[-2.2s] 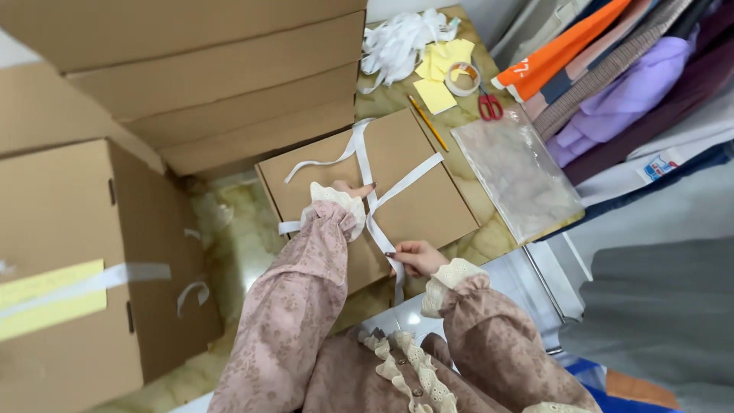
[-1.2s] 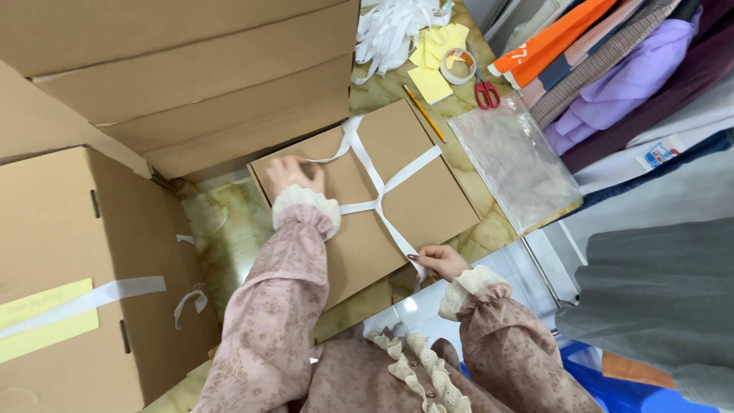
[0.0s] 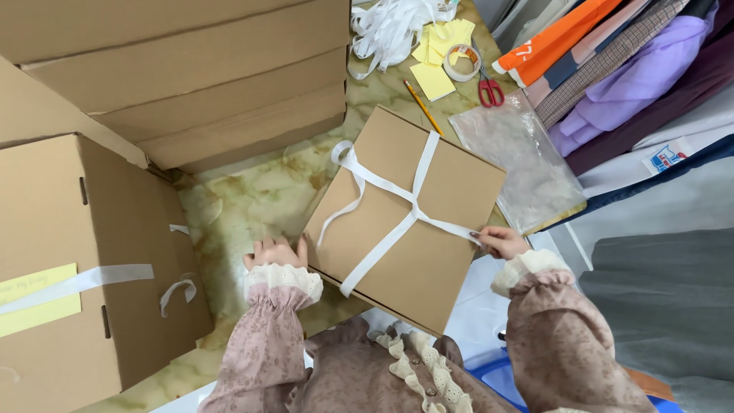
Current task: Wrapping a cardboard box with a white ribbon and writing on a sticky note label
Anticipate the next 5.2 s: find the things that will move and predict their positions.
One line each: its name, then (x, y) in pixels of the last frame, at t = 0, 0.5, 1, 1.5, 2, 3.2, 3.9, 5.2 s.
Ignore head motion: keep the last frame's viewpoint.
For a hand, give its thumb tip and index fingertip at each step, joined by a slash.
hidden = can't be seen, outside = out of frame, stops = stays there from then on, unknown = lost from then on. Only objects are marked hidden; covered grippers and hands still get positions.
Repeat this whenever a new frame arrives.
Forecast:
left hand: (304, 241)/(285, 250) (346, 218)/(339, 208) (296, 199)/(286, 183) (396, 196)/(388, 188) (399, 196)/(386, 198) (380, 193)/(374, 198) (355, 184)/(349, 192) (335, 182)/(314, 166)
right hand: (477, 237)/(476, 242) (478, 234)/(477, 240) (478, 234)/(478, 240) (483, 230)/(482, 237) (484, 226)/(486, 237) (424, 227)/(429, 224) (467, 231)/(466, 237) (481, 241)/(481, 248)

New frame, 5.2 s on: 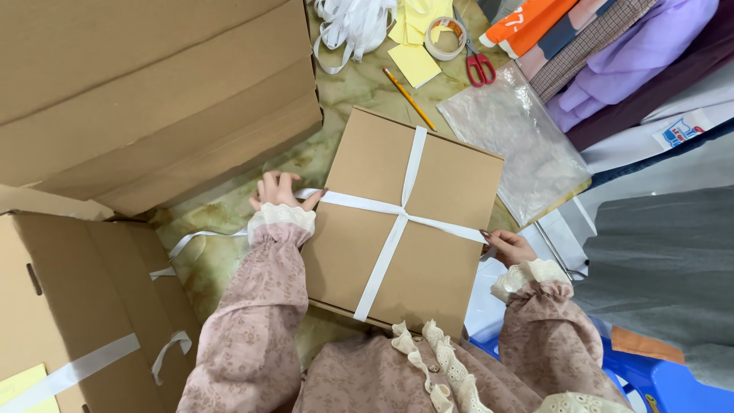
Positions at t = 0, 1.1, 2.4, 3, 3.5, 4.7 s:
flat cardboard box: (400, 218) (406, 216) (418, 225) (429, 236) (423, 234) (354, 202)
long white ribbon: (403, 213) (405, 212) (419, 219) (432, 230) (410, 219) (370, 192)
left hand: (321, 197)/(295, 184) (327, 192)/(318, 202) (341, 223)/(337, 224) (355, 230)/(347, 245) (312, 223)/(306, 219) (347, 379)/(274, 311)
right hand: (483, 237)/(484, 243) (481, 240)/(485, 248) (498, 253)/(500, 260) (510, 261)/(507, 265) (519, 253)/(521, 264) (398, 208)/(408, 208)

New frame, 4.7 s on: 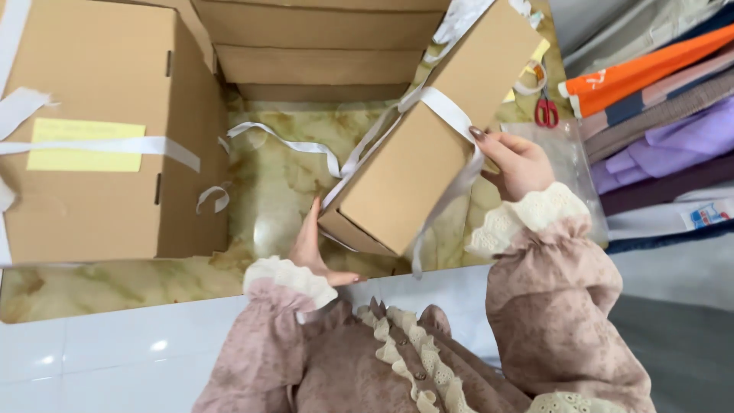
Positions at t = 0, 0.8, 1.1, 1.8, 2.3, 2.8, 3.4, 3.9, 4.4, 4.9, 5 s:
flat cardboard box: (427, 132) (417, 129) (411, 119) (408, 113) (408, 111) (404, 104) (395, 111) (451, 65) (523, 44) (552, 24) (560, 19)
long white ribbon: (453, 117) (453, 106) (448, 114) (464, 116) (468, 117) (443, 97) (430, 109) (499, 71) (522, 105) (493, 80) (496, 83)
left hand: (353, 278)/(315, 196) (380, 228)/(325, 202) (369, 219)/(313, 188) (366, 220)/(311, 183) (362, 220)/(308, 184) (358, 212)/(299, 178) (349, 217)/(286, 192) (356, 184)/(282, 117) (370, 106)/(274, 10) (346, 88)/outside (346, 92)/outside
right hand: (471, 137)/(475, 145) (473, 128)/(472, 130) (439, 147)/(450, 134) (475, 150)/(492, 132) (486, 157)/(479, 165) (474, 142)/(483, 127) (507, 52)/(472, 58) (618, 53)/(567, 35) (556, 126)/(558, 108) (475, 129)/(473, 120) (467, 125)/(464, 118)

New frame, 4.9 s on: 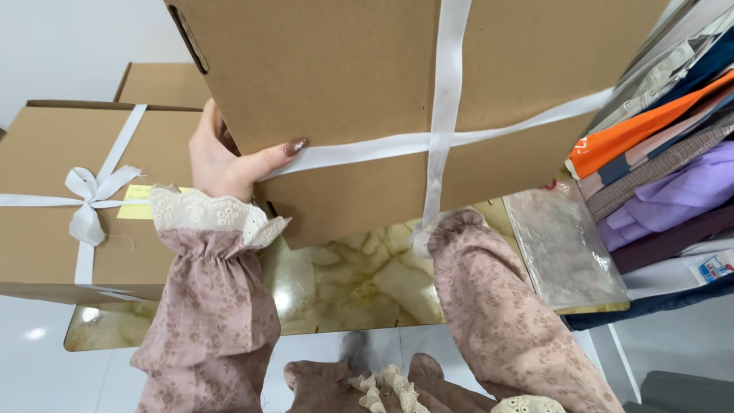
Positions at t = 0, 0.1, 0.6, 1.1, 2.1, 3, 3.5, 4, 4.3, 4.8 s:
flat cardboard box: (413, 103) (413, 101) (424, 107) (376, 164) (387, 231) stops
long white ribbon: (440, 141) (442, 143) (451, 153) (402, 201) (396, 232) stops
left hand: (301, 145)/(250, 89) (300, 147)/(250, 95) (302, 152)/(260, 111) (303, 212)/(274, 193) (334, 246)/(307, 236) (407, 258)/(400, 265) (400, 259)/(400, 265) (398, 257)/(398, 262) (388, 254)/(387, 259) (400, 259)/(399, 266)
right hand: (454, 182)/(452, 175) (446, 179)/(444, 174) (429, 202)/(424, 206) (455, 279)/(454, 287) (474, 268)/(472, 281) (440, 235)/(438, 247) (414, 184)/(419, 183) (414, 273)/(420, 266) (402, 278)/(403, 275) (403, 232)/(402, 226)

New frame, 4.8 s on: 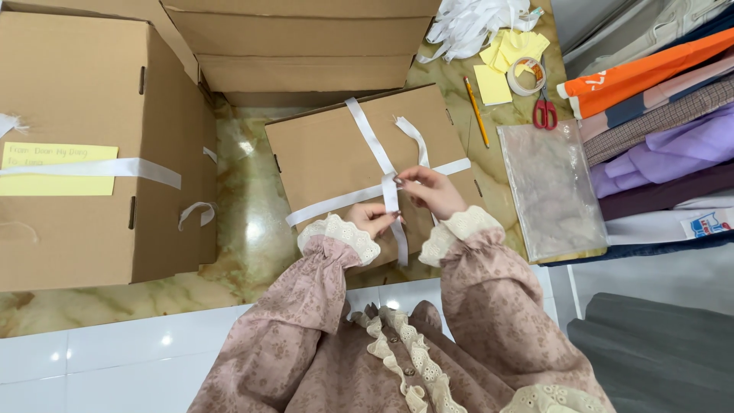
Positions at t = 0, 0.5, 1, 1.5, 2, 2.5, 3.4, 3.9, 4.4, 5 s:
long white ribbon: (389, 188) (392, 182) (399, 158) (389, 151) (378, 184) (374, 191) (380, 195) (379, 193) (388, 189) (386, 188)
left hand: (397, 216)/(396, 225) (394, 178)/(392, 179) (368, 161)/(357, 155) (367, 204)/(358, 194) (371, 202)/(368, 195) (361, 193)/(354, 198) (402, 248)/(403, 251) (425, 287)/(424, 285) (395, 253)/(393, 251) (396, 220)/(402, 228)
right hand: (402, 186)/(400, 178) (400, 216)/(400, 216) (401, 163)/(401, 164) (392, 149)/(394, 151) (377, 183)/(379, 183) (380, 198)/(370, 190) (399, 220)/(401, 217) (412, 248)/(411, 252) (430, 272)/(432, 278) (429, 271)/(428, 279)

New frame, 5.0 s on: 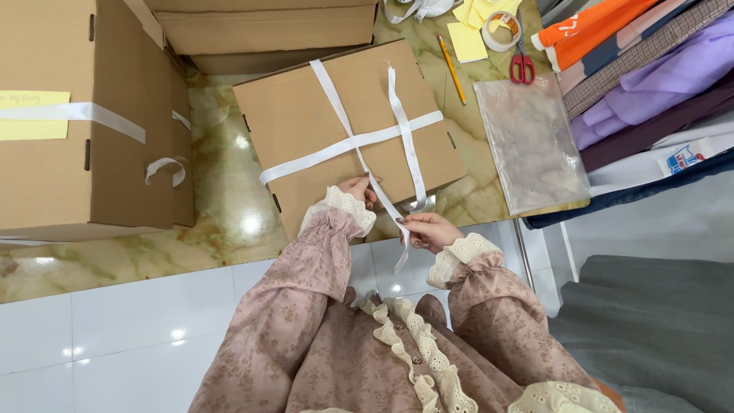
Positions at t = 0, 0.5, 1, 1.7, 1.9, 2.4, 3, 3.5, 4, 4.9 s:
long white ribbon: (354, 142) (356, 141) (354, 143) (353, 141) (354, 142) (368, 140) (369, 136) (364, 125) (364, 119) (375, 125)
left hand: (368, 176)/(376, 185) (370, 177)/(385, 174) (380, 174)/(373, 187) (375, 180)/(368, 187) (356, 157)/(350, 159) (371, 148)/(356, 129) (369, 144)/(358, 145) (365, 135)/(356, 138) (366, 135)/(357, 137) (370, 129)/(365, 138)
right hand: (401, 222)/(400, 230) (404, 219)/(406, 229) (407, 219)/(401, 227) (384, 204)/(382, 204) (397, 203)/(394, 202) (399, 126)/(410, 127) (388, 100)/(391, 101) (391, 71)/(393, 74) (387, 52)/(389, 55) (411, 163)/(410, 161)

